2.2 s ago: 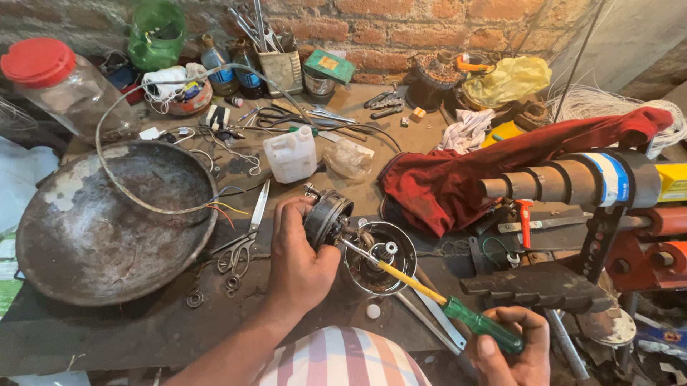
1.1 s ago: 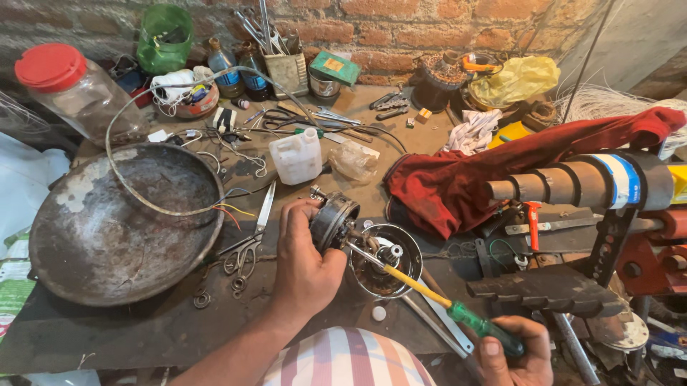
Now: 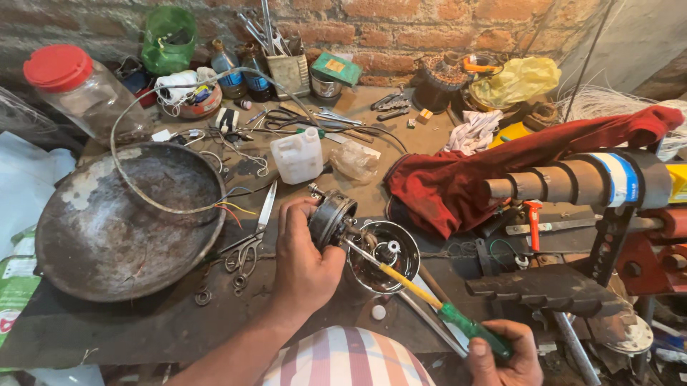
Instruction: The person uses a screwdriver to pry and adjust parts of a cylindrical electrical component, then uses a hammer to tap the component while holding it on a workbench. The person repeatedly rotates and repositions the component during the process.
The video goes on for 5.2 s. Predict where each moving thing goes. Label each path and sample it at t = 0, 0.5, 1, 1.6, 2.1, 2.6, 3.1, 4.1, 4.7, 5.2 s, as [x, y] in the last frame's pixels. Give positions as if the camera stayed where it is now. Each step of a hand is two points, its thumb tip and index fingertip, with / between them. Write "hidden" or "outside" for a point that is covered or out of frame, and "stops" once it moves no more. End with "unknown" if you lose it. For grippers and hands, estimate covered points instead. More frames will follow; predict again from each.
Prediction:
green-handled screwdriver with yellow shaft: [428, 298] [419, 303] [427, 299] [421, 299] [425, 298] [435, 285] [413, 294] [415, 299] [415, 295] [415, 288]
right hand: [482, 338]/[492, 331] [480, 335]/[472, 330] [488, 352]/[492, 334] [485, 330]/[471, 340] [471, 330]/[479, 329] [433, 306]/[433, 298] [438, 326]/[448, 311] [434, 322]/[432, 325] [432, 315]/[441, 294] [433, 311]/[434, 301]

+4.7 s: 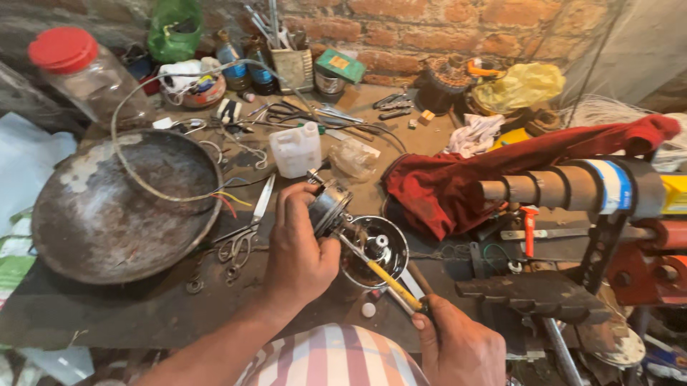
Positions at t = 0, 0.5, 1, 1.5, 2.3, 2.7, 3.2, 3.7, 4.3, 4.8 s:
green-handled screwdriver with yellow shaft: [403, 293] [403, 287] [442, 284] [425, 269] [416, 273] [421, 264] [428, 257] [429, 254] [432, 248] [432, 256]
left hand: [319, 233]/[313, 198] [318, 227]/[310, 197] [334, 235]/[313, 206] [331, 230]/[313, 207] [334, 225]/[316, 208] [336, 228]/[315, 211] [329, 239]/[315, 204] [329, 237]/[318, 203] [329, 235]/[318, 199] [335, 235]/[319, 198]
right hand: [418, 313]/[429, 293] [420, 310]/[423, 300] [468, 322]/[470, 292] [454, 298]/[453, 268] [449, 300]/[448, 275] [472, 281]/[478, 268] [489, 277]/[482, 274] [488, 277]/[493, 277] [490, 266]/[490, 265] [473, 287]/[490, 273]

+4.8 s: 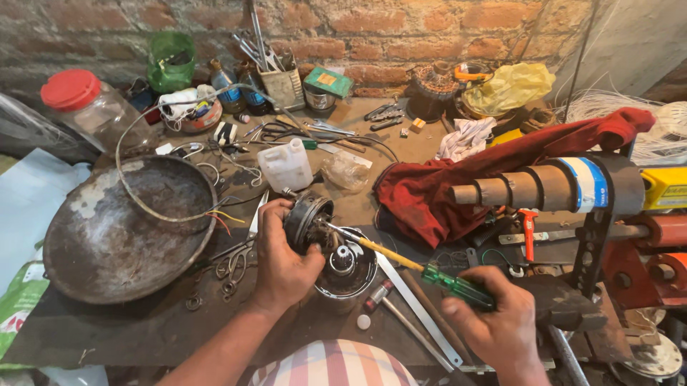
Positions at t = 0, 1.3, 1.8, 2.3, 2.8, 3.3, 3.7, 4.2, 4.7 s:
right hand: [452, 294]/[470, 279] [447, 292]/[440, 264] [439, 286]/[445, 260] [436, 280]/[436, 249] [433, 284]/[425, 275] [437, 288]/[431, 258] [434, 290]/[447, 266] [431, 293]/[440, 277] [431, 294]/[428, 275]

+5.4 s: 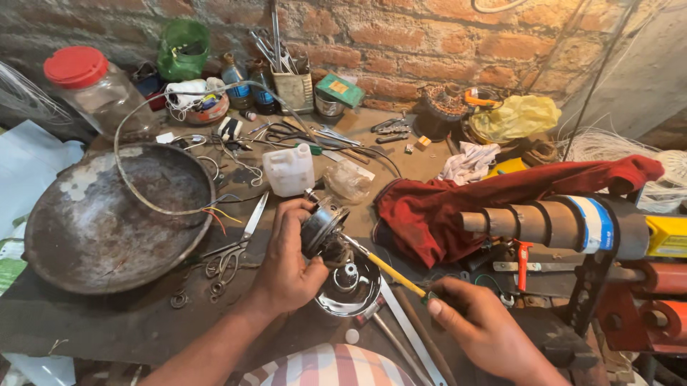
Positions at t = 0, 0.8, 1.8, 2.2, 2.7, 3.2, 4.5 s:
green-handled screwdriver with yellow shaft: [413, 286] [417, 282] [420, 280] [418, 286] [422, 275] [419, 280] [449, 361]
round metal motor end cap with bolts: [323, 228] [325, 229] [324, 225] [325, 226] [324, 227] [324, 227] [298, 229]
left hand: [314, 258]/[312, 217] [316, 257]/[311, 218] [313, 258]/[311, 217] [313, 257]/[310, 218] [314, 256]/[312, 217] [314, 256]/[312, 216] [285, 248]/[290, 215]
right hand: [428, 308]/[432, 298] [431, 308]/[440, 284] [432, 300]/[437, 268] [430, 297]/[433, 304] [431, 294]/[442, 270] [430, 293]/[443, 297] outside/[458, 380]

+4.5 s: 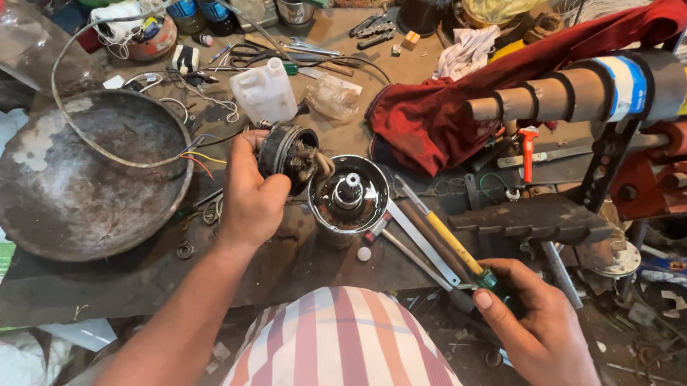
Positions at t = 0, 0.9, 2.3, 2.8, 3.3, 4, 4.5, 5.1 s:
green-handled screwdriver with yellow shaft: [467, 258] [387, 243] [389, 241] [386, 244] [379, 240] [427, 245] [421, 241] [420, 240]
round metal motor end cap with bolts: [288, 153] [284, 164] [291, 160] [291, 160] [282, 154] [295, 144] [288, 165] [282, 174]
left hand: [278, 177]/[276, 139] [279, 184]/[272, 150] [284, 188]/[273, 144] [281, 190]/[271, 145] [277, 182]/[263, 144] [281, 170]/[273, 128] [275, 176]/[277, 147] [275, 160]/[278, 147]
right hand: [480, 294]/[477, 274] [418, 285]/[408, 239] [406, 263]/[410, 244] [403, 264]/[400, 258] [403, 268]/[402, 257] [433, 264]/[444, 255] [425, 265]/[437, 250] [409, 268]/[425, 247]

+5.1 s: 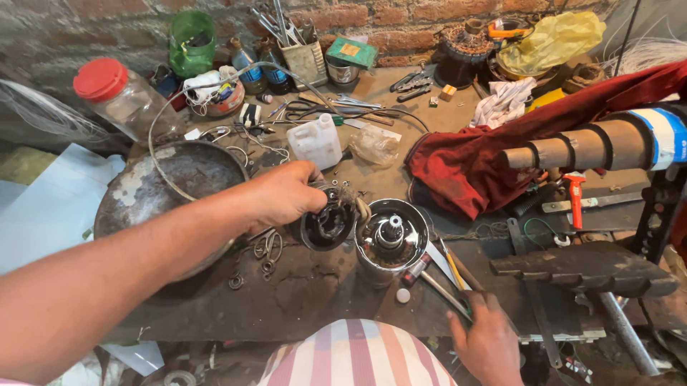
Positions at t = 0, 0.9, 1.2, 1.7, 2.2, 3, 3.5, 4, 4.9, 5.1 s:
round metal motor end cap with bolts: [328, 213] [329, 203] [345, 179] [370, 167] [398, 143] [412, 159] [417, 166] [421, 167] [413, 165] [415, 165]
left hand: [324, 201]/[326, 190] [321, 199]/[328, 168] [329, 197]/[344, 152] [342, 192]/[383, 136] [358, 164]/[403, 130] [393, 200]/[394, 123] [385, 205]/[398, 130] [396, 197]/[418, 167] [374, 219]/[413, 177] [378, 222]/[415, 172]
right hand: [450, 312]/[466, 291] [376, 339]/[364, 301] [426, 206]/[414, 180] [391, 176]/[351, 135] [388, 174]/[402, 118] [381, 184]/[449, 140] [410, 209]/[451, 142] [423, 170]/[444, 138] [418, 146]/[423, 142] [417, 149]/[427, 139]

